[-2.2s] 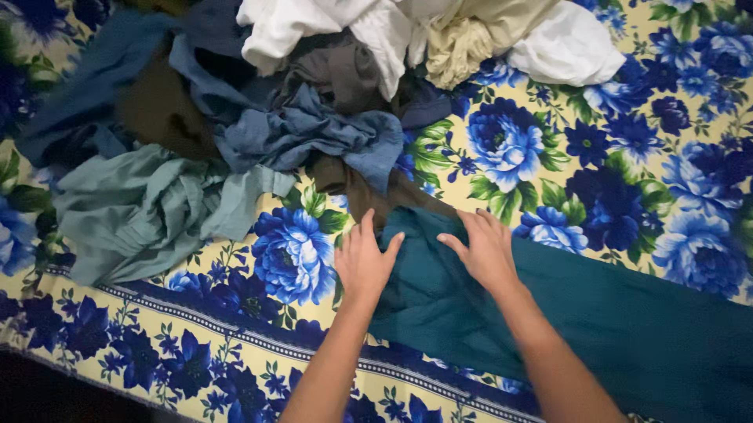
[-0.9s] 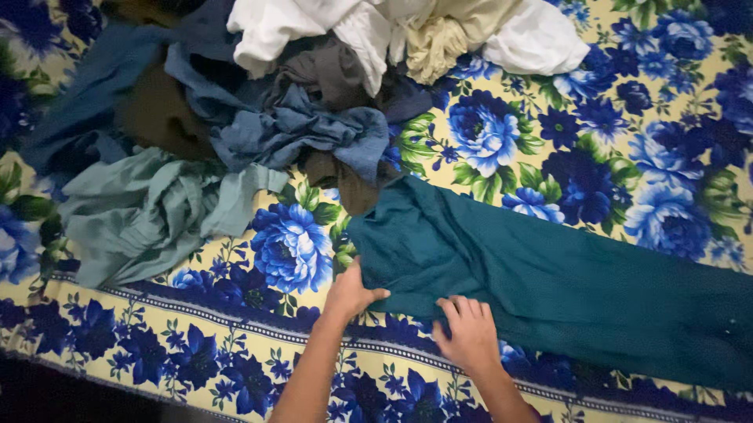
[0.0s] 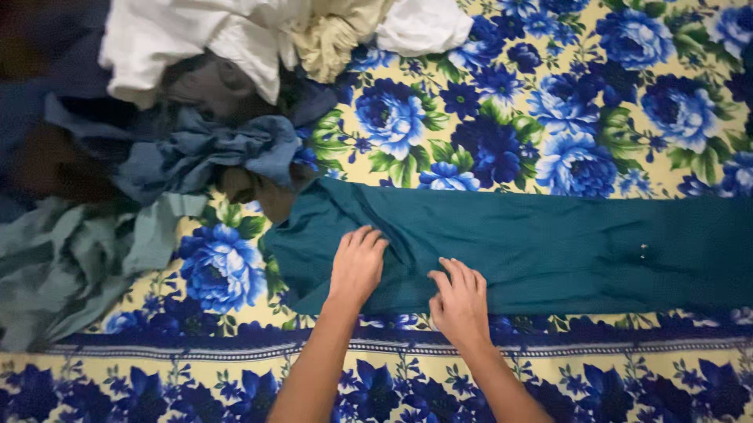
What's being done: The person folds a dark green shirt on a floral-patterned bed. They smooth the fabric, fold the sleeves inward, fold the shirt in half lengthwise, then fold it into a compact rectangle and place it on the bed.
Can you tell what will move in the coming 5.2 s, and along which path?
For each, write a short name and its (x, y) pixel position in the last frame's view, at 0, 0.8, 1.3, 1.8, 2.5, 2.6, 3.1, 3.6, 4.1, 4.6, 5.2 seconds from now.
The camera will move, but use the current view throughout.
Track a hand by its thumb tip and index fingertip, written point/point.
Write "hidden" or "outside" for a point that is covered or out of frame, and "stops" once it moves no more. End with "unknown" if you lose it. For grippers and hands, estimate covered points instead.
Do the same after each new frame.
dark green long-sleeved shirt: (541, 253) (536, 254) (536, 254) (536, 249) (550, 253) (554, 253) (603, 256) (580, 253) (578, 251) (623, 248) (621, 252)
left hand: (378, 254)/(383, 239) (370, 211)/(368, 183) (379, 194)/(366, 196) (367, 196)/(349, 186) (443, 263)/(420, 224) (446, 253)/(417, 225) (601, 275)/(587, 239) (643, 271)/(632, 220) (649, 271)/(635, 218) (635, 188)/(629, 182) (618, 209)/(615, 204)
right hand: (437, 293)/(434, 273) (428, 292)/(443, 292) (446, 282)/(441, 298) (446, 282)/(445, 295) (545, 269)/(566, 238) (562, 272)/(580, 241) (661, 275)/(681, 245) (647, 235)/(654, 209) (642, 241)/(658, 211) (751, 209)/(752, 194) outside

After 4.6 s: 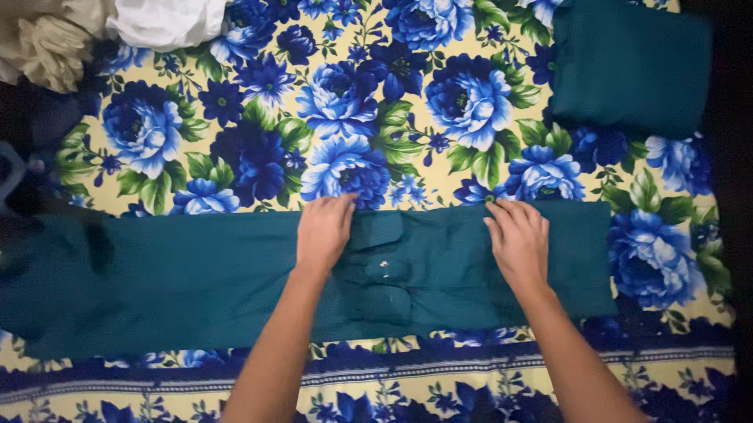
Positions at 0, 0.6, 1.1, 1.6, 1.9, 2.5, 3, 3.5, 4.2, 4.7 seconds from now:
dark green long-sleeved shirt: (335, 276) (347, 276) (358, 276) (377, 275) (344, 280) (342, 284) (321, 280) (294, 288) (354, 291) (385, 285)
left hand: (354, 206)/(355, 197) (369, 223)/(366, 217) (368, 216)/(366, 215) (386, 198)/(380, 187) (484, 310)/(479, 274) (485, 358)/(468, 313) (420, 356)/(426, 327) (368, 371)/(363, 347) (549, 380)/(532, 321) (523, 317)/(493, 296)
right hand: (487, 220)/(491, 204) (502, 220)/(510, 209) (510, 216)/(515, 208) (516, 206)/(525, 196) (496, 271)/(513, 235) (476, 307)/(487, 264) (520, 282)/(548, 258) (427, 355)/(437, 338) (551, 294)/(562, 255) (525, 303)/(522, 263)

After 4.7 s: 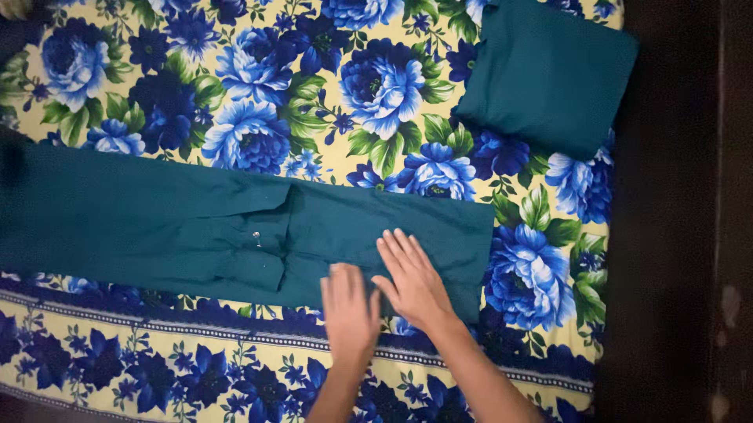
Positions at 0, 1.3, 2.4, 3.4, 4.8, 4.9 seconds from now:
dark green long-sleeved shirt: (235, 233) (258, 231) (162, 226) (51, 225) outside outside
left hand: (378, 293)/(356, 269) (471, 311)/(480, 264) (353, 246)/(376, 217) (45, 206)/(99, 180) outside outside
right hand: (377, 277)/(385, 239) (478, 213)/(501, 214) (396, 173)/(403, 150) (131, 111)/(133, 82) outside outside

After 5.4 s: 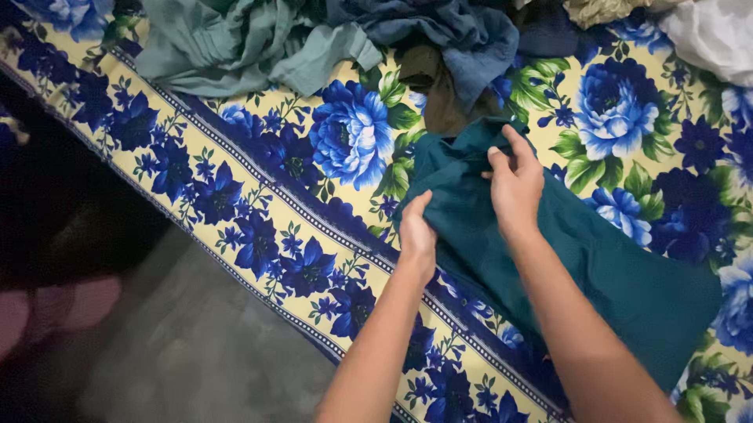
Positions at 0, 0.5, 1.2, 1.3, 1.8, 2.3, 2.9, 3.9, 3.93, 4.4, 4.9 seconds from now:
dark green long-sleeved shirt: (565, 247) (550, 242) (545, 274) (527, 267) (534, 276) (541, 266) (544, 273) (553, 277) (553, 280) (543, 275) (560, 286)
left hand: (424, 194)/(437, 191) (391, 193)/(396, 193) (528, 286)/(538, 249) (542, 315)/(556, 276) (548, 329)/(542, 279) (543, 324)/(547, 276) (466, 254)/(469, 232) (429, 209)/(426, 197) (432, 209)/(426, 197) (439, 200)/(433, 202) (572, 236)/(567, 233)
right hand: (492, 151)/(504, 127) (457, 145)/(473, 116) (581, 284)/(613, 263) (601, 314)/(639, 295) (598, 322)/(630, 305) (594, 318)/(627, 300) (598, 318)/(627, 301) (485, 220)/(482, 228) (485, 220)/(485, 225) (448, 227)/(469, 200) (548, 240)/(526, 215)

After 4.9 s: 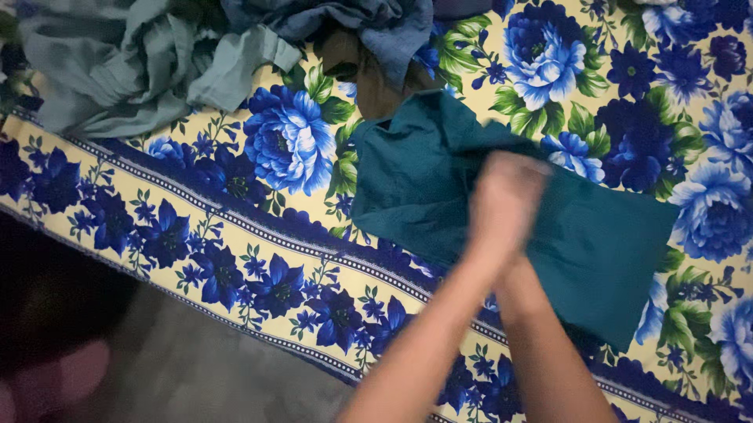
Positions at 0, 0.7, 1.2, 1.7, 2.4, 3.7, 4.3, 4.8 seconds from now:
dark green long-sleeved shirt: (541, 223) (588, 256) (724, 347) (718, 347) (698, 331) (686, 319) (653, 311) (694, 328)
left hand: (540, 170)/(535, 168) (546, 233)/(540, 220) (603, 304)/(607, 281) (738, 341)/(731, 310) (718, 337)/(712, 301) (722, 327)/(687, 269) (591, 272)/(590, 246) (728, 385)/(751, 380)
right hand: (520, 180)/(493, 160) outside/(729, 225) outside outside outside (700, 268)/(729, 248) (648, 276)/(668, 259) outside

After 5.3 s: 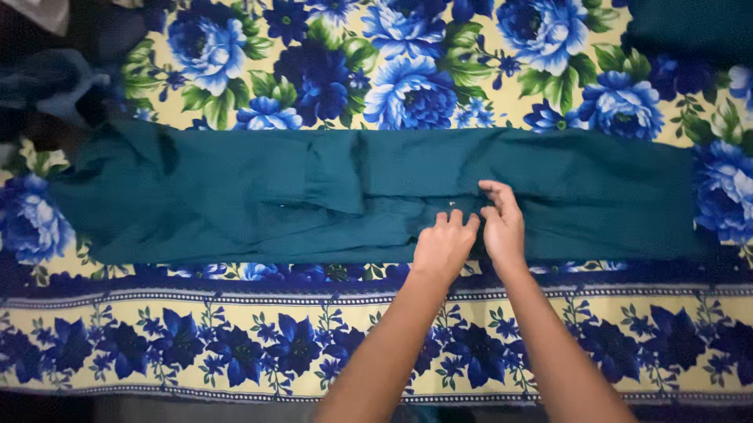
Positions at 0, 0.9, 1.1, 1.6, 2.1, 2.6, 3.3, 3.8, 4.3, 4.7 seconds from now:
dark green long-sleeved shirt: (382, 196) (329, 196) (325, 199) (320, 197) (366, 192) (390, 193) (465, 175) (446, 175) (444, 177) (413, 200)
left hand: (463, 235)/(471, 216) (382, 200)/(378, 190) (344, 200)/(350, 189) (274, 202)/(263, 195) (343, 179)/(334, 147) (558, 178)/(567, 159) (690, 126)/(672, 106) (651, 129)/(667, 99) (666, 131)/(686, 119) (665, 163)/(701, 124)
right hand: (485, 208)/(481, 183) (412, 199)/(425, 160) (411, 190)/(420, 165) (404, 193)/(409, 175) (487, 197)/(492, 183) (640, 221)/(650, 211) (702, 223)/(707, 230) (685, 209)/(697, 225) (688, 223)/(683, 220) (678, 234)/(681, 223)

